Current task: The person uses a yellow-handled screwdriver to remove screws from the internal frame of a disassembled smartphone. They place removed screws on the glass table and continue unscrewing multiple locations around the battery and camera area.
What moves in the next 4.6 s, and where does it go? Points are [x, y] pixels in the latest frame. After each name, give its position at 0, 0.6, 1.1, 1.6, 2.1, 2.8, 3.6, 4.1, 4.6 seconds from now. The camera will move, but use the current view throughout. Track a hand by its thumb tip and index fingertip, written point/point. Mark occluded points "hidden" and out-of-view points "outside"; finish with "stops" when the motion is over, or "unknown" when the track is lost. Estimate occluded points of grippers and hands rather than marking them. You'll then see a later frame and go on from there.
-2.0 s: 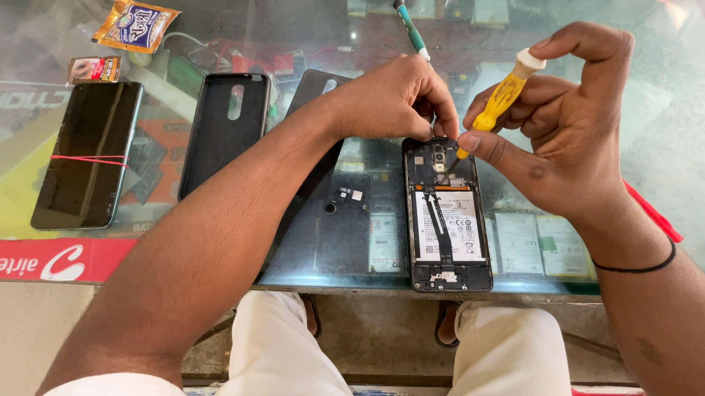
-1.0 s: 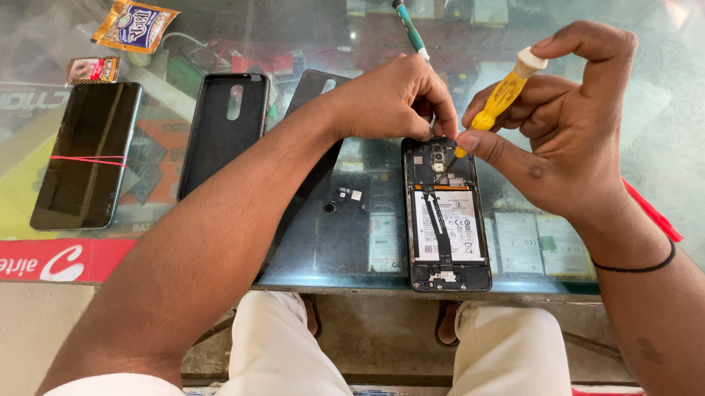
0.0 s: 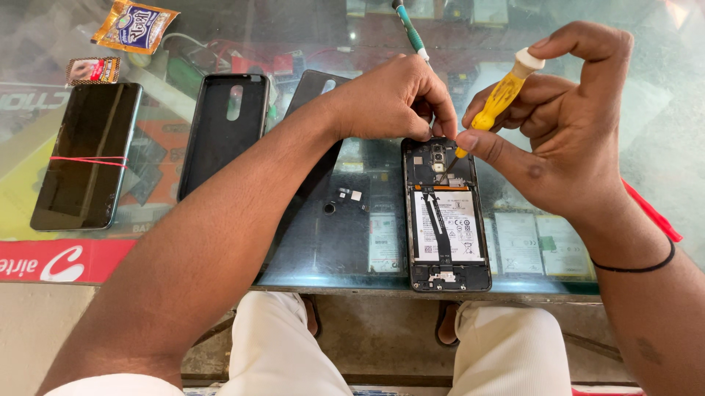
yellow-handled screwdriver: [495, 105] [493, 105] [493, 104] [497, 102] [496, 102] [497, 100] [602, 40] stops
tiny phone screw: hidden hidden hidden hidden hidden [435, 182] [435, 182] [436, 182] [390, 105]
left hand: [432, 136]/[456, 138] [432, 138]/[454, 138] [432, 135]/[454, 138] [434, 136]/[455, 138] [433, 137]/[454, 138] [429, 134]/[452, 137] [431, 153]/[441, 146] [421, 173]/[431, 179] [381, 106]/[379, 102]
right hand: [468, 134]/[544, 59] [464, 138]/[542, 61] [465, 136]/[544, 65] [466, 134]/[548, 62] [472, 135]/[546, 65] [469, 133]/[549, 64] [563, 91]/[678, 28] [568, 87]/[682, 24] [564, 73]/[575, 62]

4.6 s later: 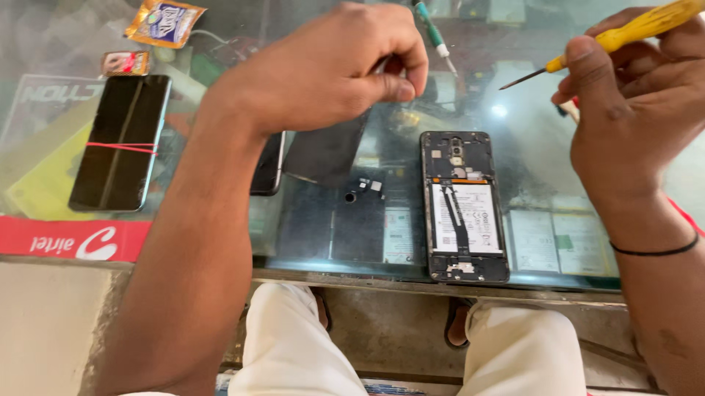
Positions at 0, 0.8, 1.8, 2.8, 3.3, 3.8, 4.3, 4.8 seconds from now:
yellow-handled screwdriver: [628, 33] [600, 44] [520, 74] [475, 101] [458, 115] [462, 116] [469, 111] [471, 105]
tiny phone screw: [414, 96] [254, 132] hidden hidden hidden hidden hidden hidden
left hand: [405, 96]/[403, 93] [251, 131]/[250, 124] [443, 146]/[454, 126] [443, 146]/[441, 131] stops
right hand: [588, 67]/[599, 56] [574, 82]/[575, 71] [486, 117]/[570, 34] [448, 137]/[517, 57] [451, 149]/[495, 71] [455, 151]/[493, 72] [457, 161]/[504, 60] [455, 155]/[511, 62]

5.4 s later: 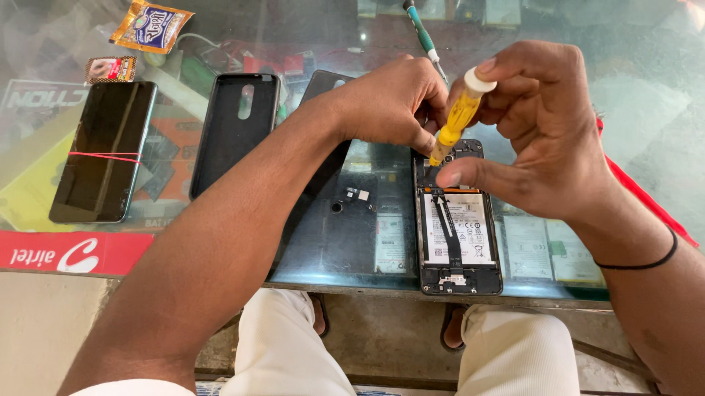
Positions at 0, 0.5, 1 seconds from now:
right hand: [448, 148]/[491, 66] [445, 150]/[494, 65] [443, 151]/[514, 68]

